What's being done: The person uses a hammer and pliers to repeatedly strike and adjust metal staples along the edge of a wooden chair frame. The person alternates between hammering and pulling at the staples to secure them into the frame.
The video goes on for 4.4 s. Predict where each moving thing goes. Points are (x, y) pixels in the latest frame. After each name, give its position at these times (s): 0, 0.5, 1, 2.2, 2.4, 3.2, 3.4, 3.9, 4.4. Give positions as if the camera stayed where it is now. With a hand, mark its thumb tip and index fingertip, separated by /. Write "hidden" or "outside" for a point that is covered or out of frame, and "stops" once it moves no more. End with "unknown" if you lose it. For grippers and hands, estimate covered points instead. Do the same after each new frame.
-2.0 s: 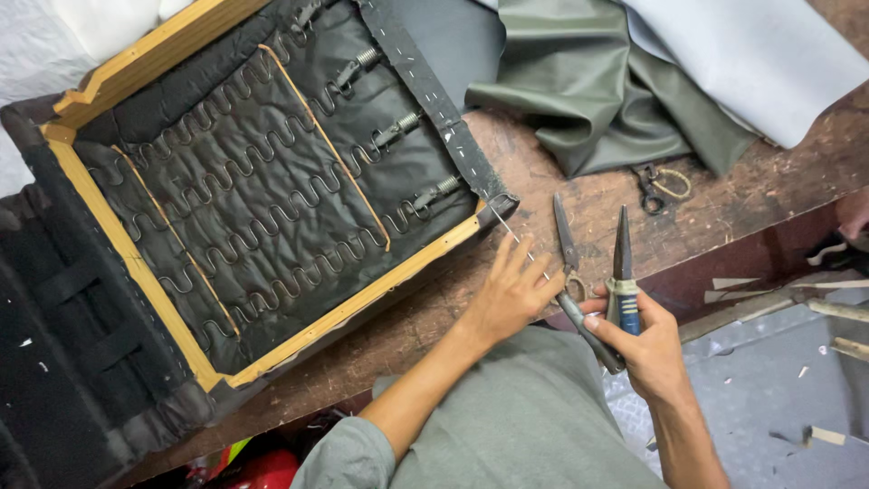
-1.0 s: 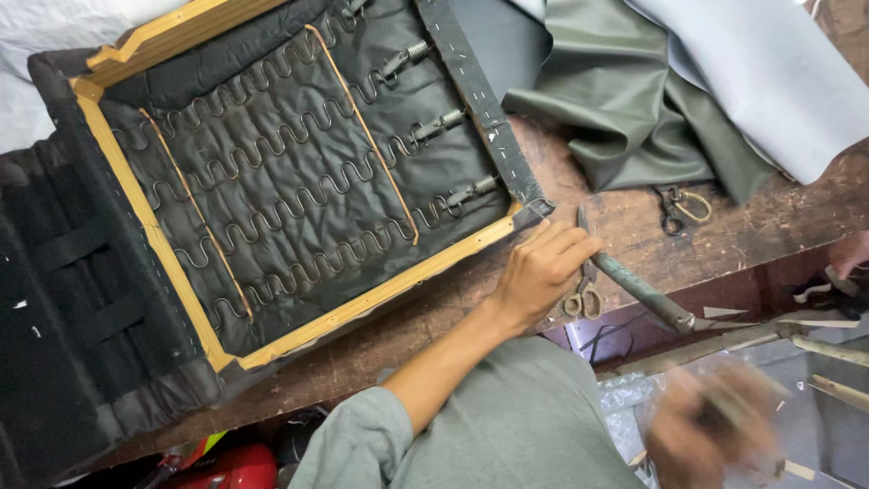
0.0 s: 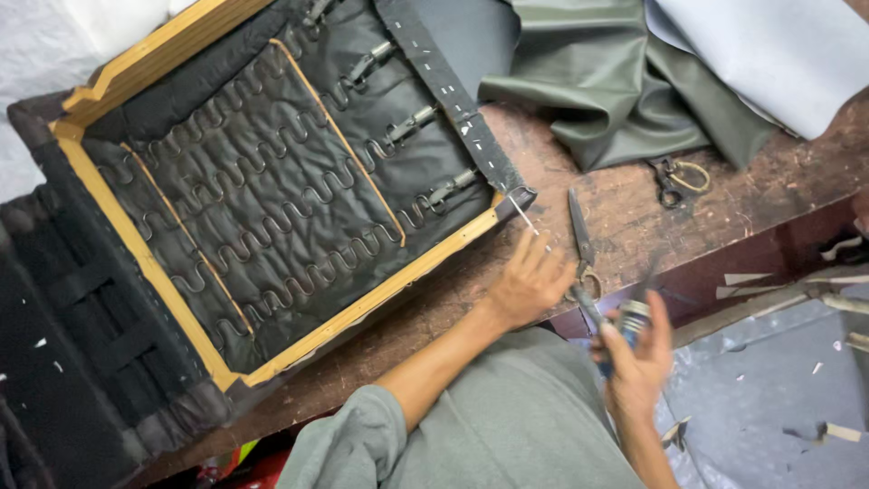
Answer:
long screwdriver with grey metal handle: (577, 291) (569, 299) (616, 309) (621, 257) (638, 282) (627, 287) (627, 272) (617, 283) (599, 288)
blue-handled needle-nose pliers: (634, 314) (598, 296) (676, 320) (689, 337) (813, 372) (831, 399) (787, 416) (727, 350) (690, 288)
left hand: (562, 279)/(568, 260) (554, 286)/(557, 269) (616, 303)/(622, 299) (650, 256)/(625, 252) (630, 277)/(642, 271) (634, 286)/(629, 288) (645, 274)/(629, 270) (618, 279)/(621, 275) (598, 281)/(601, 272)
right hand: (606, 330)/(651, 292) (580, 311)/(613, 279) (634, 337)/(696, 293) (678, 351)/(736, 322) (742, 367)/(846, 357) (754, 383)/(848, 371) (706, 364)/(807, 361) (675, 342)/(770, 324) (655, 300)/(715, 263)

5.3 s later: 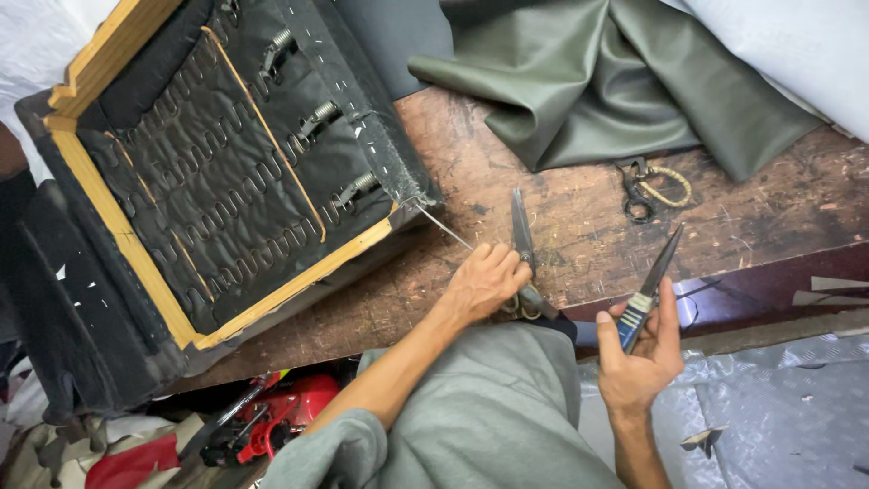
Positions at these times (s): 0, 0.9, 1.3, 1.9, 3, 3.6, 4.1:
long screwdriver with grey metal handle: (521, 288) (526, 267) (525, 268) (535, 271) (555, 282) (544, 278) (546, 280)
blue-handled needle-nose pliers: (639, 304) (688, 436) (499, 352) (531, 374) (641, 389) (624, 399) (609, 392)
left hand: (516, 277)/(514, 272) (544, 267)/(533, 260) (540, 267)/(534, 260) (548, 267)/(543, 258) (549, 274)/(549, 274) (553, 280)/(557, 263) (551, 280)/(559, 264)
right hand: (603, 317)/(665, 281) (653, 379)/(702, 379) (553, 361)/(583, 326) (574, 362)/(657, 348) (639, 367)/(739, 356) (638, 374)/(749, 369) (629, 371)/(736, 362)

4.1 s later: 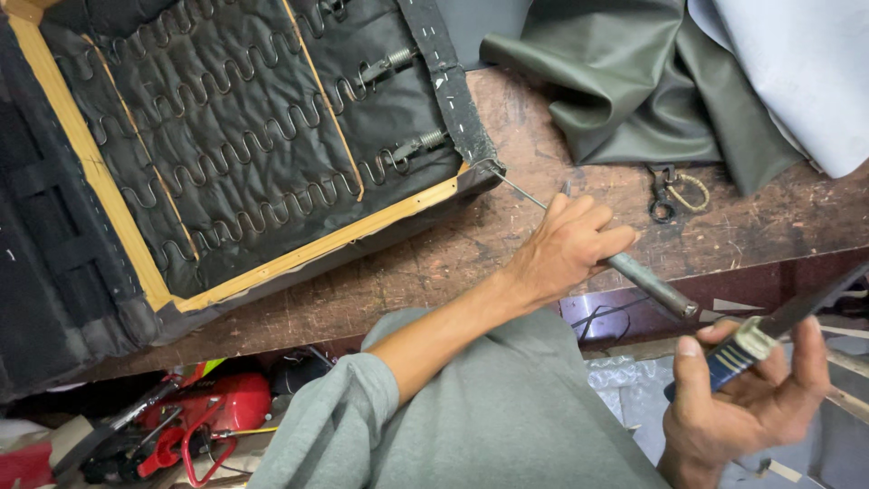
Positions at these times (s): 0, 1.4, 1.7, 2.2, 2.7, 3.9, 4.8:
long screwdriver with grey metal handle: (616, 259) (571, 215) (573, 215) (582, 222) (584, 233) (570, 223) (568, 229)
blue-handled needle-nose pliers: (751, 341) (729, 329) (725, 334) (664, 263) (621, 228) stops
left hand: (619, 261)/(635, 244) (579, 218)/(576, 216) (583, 215)/(578, 215) (587, 218)/(584, 216) (574, 228)/(580, 195) (489, 199)/(462, 184) (485, 203)/(460, 186)
right hand: (688, 346)/(800, 331) (679, 335)/(761, 324) (670, 337)/(747, 321) (641, 270)/(677, 238) (574, 249)/(586, 222) (585, 249)/(568, 216) (588, 254)/(567, 220)

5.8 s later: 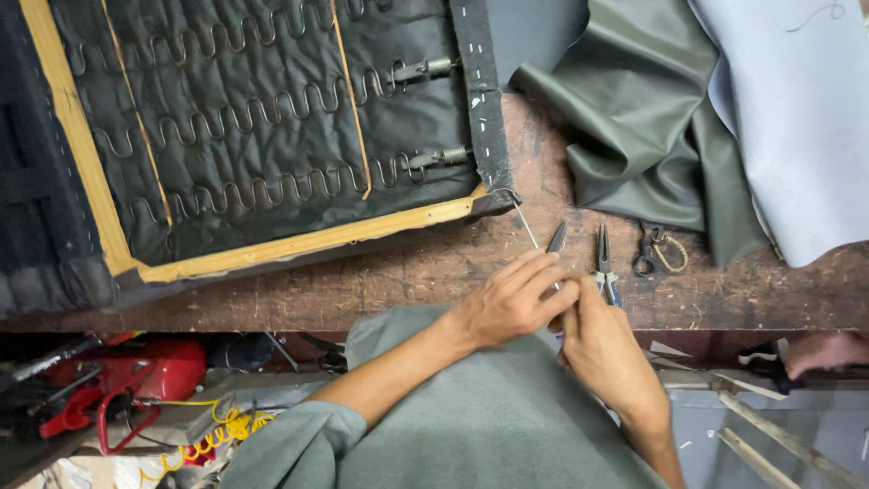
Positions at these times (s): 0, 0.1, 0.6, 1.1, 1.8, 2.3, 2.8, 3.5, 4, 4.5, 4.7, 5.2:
long screwdriver with grey metal handle: (558, 287) (560, 287) (567, 293) (588, 305) (608, 273) (611, 272) (522, 109) (590, 146) (608, 174) (610, 149) (610, 131) (609, 120)
blue-handled needle-nose pliers: (604, 276) (604, 276) (604, 276) (604, 276) (806, 482) (767, 420) (796, 372) (768, 307) (763, 211) outside outside (821, 110)
left hand: (558, 301)/(575, 282) (560, 302)/(565, 287) (564, 306)/(567, 285) (566, 287)/(576, 283) (584, 258)/(593, 254) (582, 257)/(592, 251) (533, 149)/(533, 139) (567, 177)/(581, 151) (577, 185)/(604, 172) (582, 173)/(595, 154) (581, 161)/(585, 148) (580, 153)/(581, 141)
right hand: (567, 302)/(563, 288) (566, 305)/(568, 281) (576, 311)/(580, 269) (611, 287)/(649, 268) (720, 413)/(754, 406) (682, 421)/(789, 441) (719, 368)/(817, 362) (711, 327)/(787, 287) (766, 249)/(798, 203) (800, 196)/(839, 146) (813, 160)/(851, 104) (824, 112)/outside

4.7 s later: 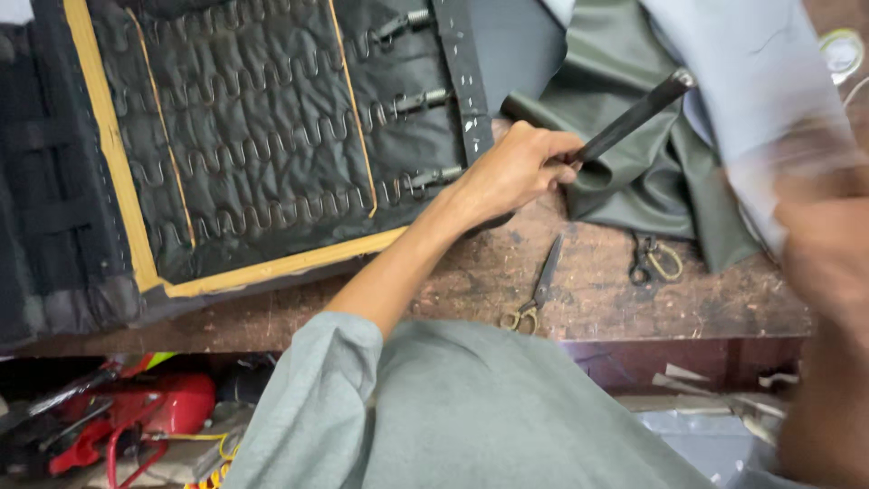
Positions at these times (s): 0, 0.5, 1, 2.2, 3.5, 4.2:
long screwdriver with grey metal handle: (595, 147) (595, 138) (583, 124) (599, 217) (603, 287) (611, 304)
blue-handled needle-nose pliers: (808, 156) (749, 117) (698, 84) (648, 263) (725, 289) hidden
left hand: (571, 174)/(574, 163) (570, 167)/(571, 157) (562, 157)/(560, 151) (564, 234)/(575, 217) (572, 284)/(582, 266) (635, 285)/(617, 285)
right hand: (772, 165)/(800, 117) (774, 123)/(806, 68) (729, 105)/(750, 56) (648, 288)/(648, 263) (722, 352)/(721, 281) (691, 354)/(802, 329)

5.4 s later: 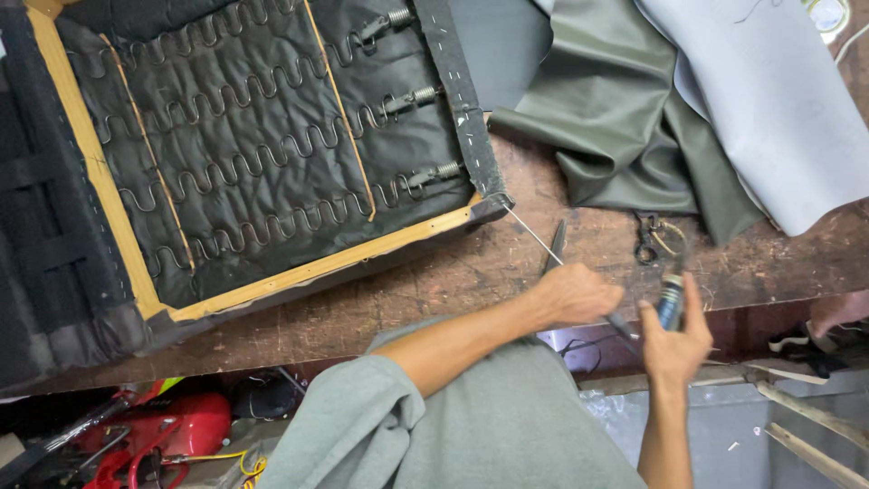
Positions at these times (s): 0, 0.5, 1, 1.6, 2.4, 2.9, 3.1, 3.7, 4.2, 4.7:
long screwdriver with grey metal handle: (604, 312) (590, 288) (590, 275) (561, 261) (583, 285) (577, 283) (576, 279) (561, 270) (577, 211) (538, 191)
blue-handled needle-nose pliers: (671, 288) (634, 260) (625, 251) stops
left hand: (607, 300)/(600, 295) (598, 290)/(590, 287) (580, 265)/(593, 250) (496, 226)/(482, 199) (503, 217)/(482, 196) (506, 218)/(484, 195) (506, 216)/(483, 194) (510, 216)/(486, 196) (505, 219)/(481, 199) (502, 216)/(479, 193)
right hand: (643, 302)/(687, 272) (612, 278)/(636, 252) (594, 295)/(601, 279) (556, 273)/(558, 250) (592, 306)/(589, 276) (583, 302)/(580, 273) (581, 301)/(578, 273) (570, 293)/(568, 266) (583, 234)/(585, 207) (599, 279)/(640, 243)

